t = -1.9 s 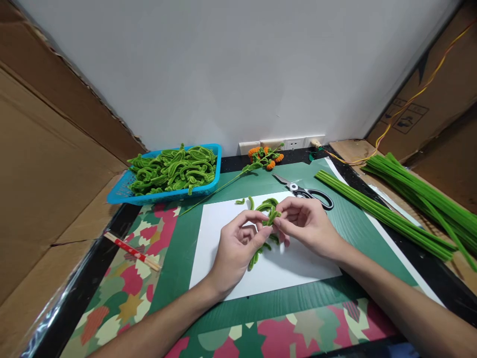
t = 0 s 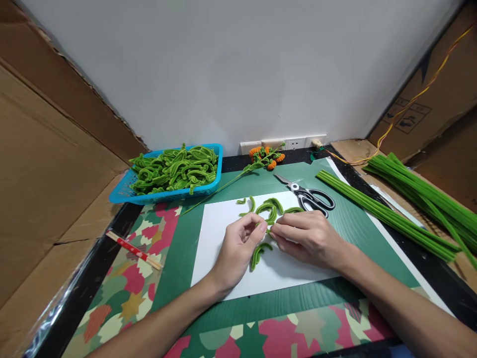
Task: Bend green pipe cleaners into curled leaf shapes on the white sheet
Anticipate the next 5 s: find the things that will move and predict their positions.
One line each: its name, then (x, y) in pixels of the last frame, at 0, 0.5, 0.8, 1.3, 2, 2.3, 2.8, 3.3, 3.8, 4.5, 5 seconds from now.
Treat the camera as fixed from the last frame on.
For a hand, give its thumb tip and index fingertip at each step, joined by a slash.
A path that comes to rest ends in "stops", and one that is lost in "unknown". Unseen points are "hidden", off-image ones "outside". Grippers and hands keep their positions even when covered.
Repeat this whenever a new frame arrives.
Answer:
left hand: (269, 222)/(266, 234) (269, 219)/(265, 231) (269, 218)/(264, 229) (270, 220)/(265, 230) (272, 224)/(273, 224) (272, 226)/(272, 223) (266, 223)/(269, 223) (269, 224)/(270, 224) (275, 225)/(276, 227) (263, 225)/(274, 223) (273, 230)/(275, 239)
right hand: (275, 233)/(274, 238) (278, 229)/(276, 237) (277, 225)/(271, 227) (278, 224)/(274, 229) (280, 222)/(276, 225) (277, 220)/(277, 225) (274, 223)/(272, 225) (280, 221)/(275, 223) (288, 227)/(277, 226) (273, 227)/(276, 228) (279, 233)/(280, 239)

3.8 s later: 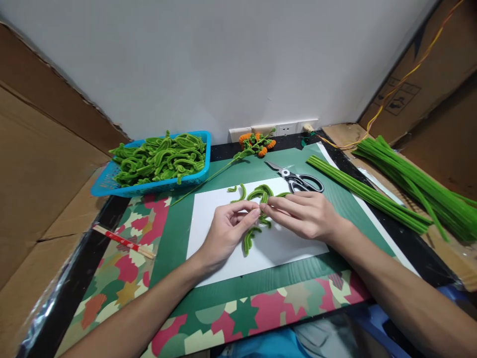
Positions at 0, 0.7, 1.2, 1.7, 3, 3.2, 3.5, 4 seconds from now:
short green pipe cleaner piece: (262, 208) (261, 210) (260, 216) stops
left hand: (261, 211)/(264, 214) (251, 213)/(261, 210) (259, 216)/(262, 225) (247, 230)/(266, 225) (260, 219)/(264, 224) (262, 220)/(265, 226) (261, 218)/(265, 223) (256, 218)/(262, 220)
right hand: (274, 212)/(263, 213) (259, 213)/(263, 215) (265, 219)/(267, 225) (256, 213)/(264, 233) (267, 220)/(263, 224) (267, 222)/(264, 224) (268, 217)/(267, 224) (262, 216)/(262, 225)

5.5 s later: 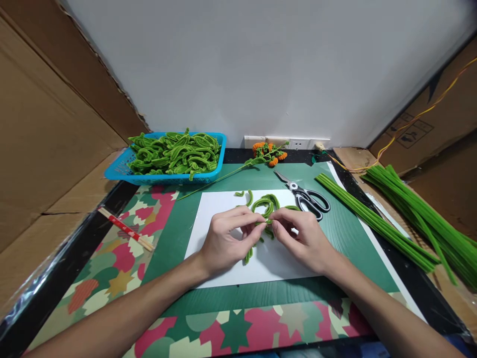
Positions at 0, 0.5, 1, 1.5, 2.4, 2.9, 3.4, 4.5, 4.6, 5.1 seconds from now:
short green pipe cleaner piece: (268, 222) (278, 221) (269, 222) (269, 224) (270, 226) (268, 224) (268, 222) (268, 220) (268, 221) (271, 228)
left hand: (264, 224)/(269, 226) (261, 221)/(266, 223) (264, 223)/(268, 225) (264, 225)/(270, 227) (266, 227)/(270, 229) (265, 225)/(269, 228) (265, 224)/(269, 225) (264, 220)/(264, 220) (265, 219)/(264, 221) (265, 235)/(270, 238)
right hand: (273, 224)/(269, 232) (280, 219)/(278, 228) (273, 224)/(270, 233) (272, 225)/(271, 236) (274, 228)/(268, 240) (272, 224)/(270, 235) (272, 225)/(269, 228) (271, 214)/(271, 225) (271, 216)/(270, 224) (276, 219)/(275, 227)

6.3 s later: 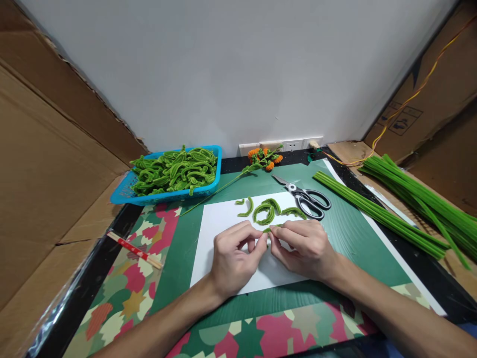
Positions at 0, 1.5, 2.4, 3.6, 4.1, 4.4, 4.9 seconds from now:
short green pipe cleaner piece: (268, 231) (286, 249) stops
long green pipe cleaner: hidden hidden hidden (298, 211) (292, 200) (293, 206) (296, 204)
left hand: (264, 234)/(264, 246) (258, 218)/(261, 221) (259, 217)/(260, 218) (248, 209)/(250, 204) (232, 200)/(229, 220) (237, 201)/(238, 200) (246, 206)/(247, 209)
right hand: (271, 234)/(276, 245) (288, 252)/(289, 252) (333, 185)/(336, 184) (276, 218)/(281, 216) (291, 201)/(290, 205) (290, 205)/(289, 207) (290, 206)/(289, 206)

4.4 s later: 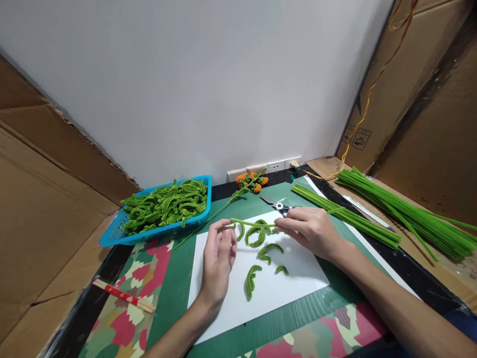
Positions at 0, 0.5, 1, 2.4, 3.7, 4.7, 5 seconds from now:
long green pipe cleaner: (282, 226) (284, 223) (289, 205) (284, 205) (285, 198) stops
left hand: (230, 228)/(231, 226) (238, 231)/(241, 234) (238, 231)/(241, 228) (252, 243)/(254, 234) (255, 241)/(252, 241) (251, 238)/(249, 236) (251, 237)/(248, 237)
right hand: (278, 225)/(279, 226) (278, 226)/(278, 226) (292, 205)/(297, 207) (271, 226)/(272, 227) (274, 220)/(275, 221) (275, 223)/(275, 225) (274, 224)/(274, 226)

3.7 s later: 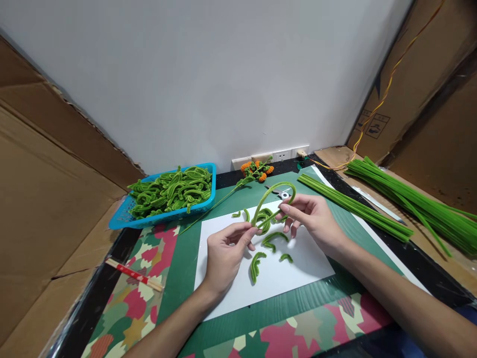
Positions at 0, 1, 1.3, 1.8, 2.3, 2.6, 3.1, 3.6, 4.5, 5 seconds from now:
long green pipe cleaner: (291, 186) (294, 185) (294, 185) (295, 185) (296, 185) (295, 187) (295, 189) (292, 186) (307, 187) (303, 189)
right hand: (280, 208)/(280, 209) (281, 211)/(279, 213) (280, 212)/(279, 214) (282, 210)/(280, 212) (281, 210)/(280, 211) (280, 210)/(279, 211) (279, 212)/(278, 213) (278, 209)/(278, 211) (300, 191)/(304, 190) (298, 193)/(302, 191)

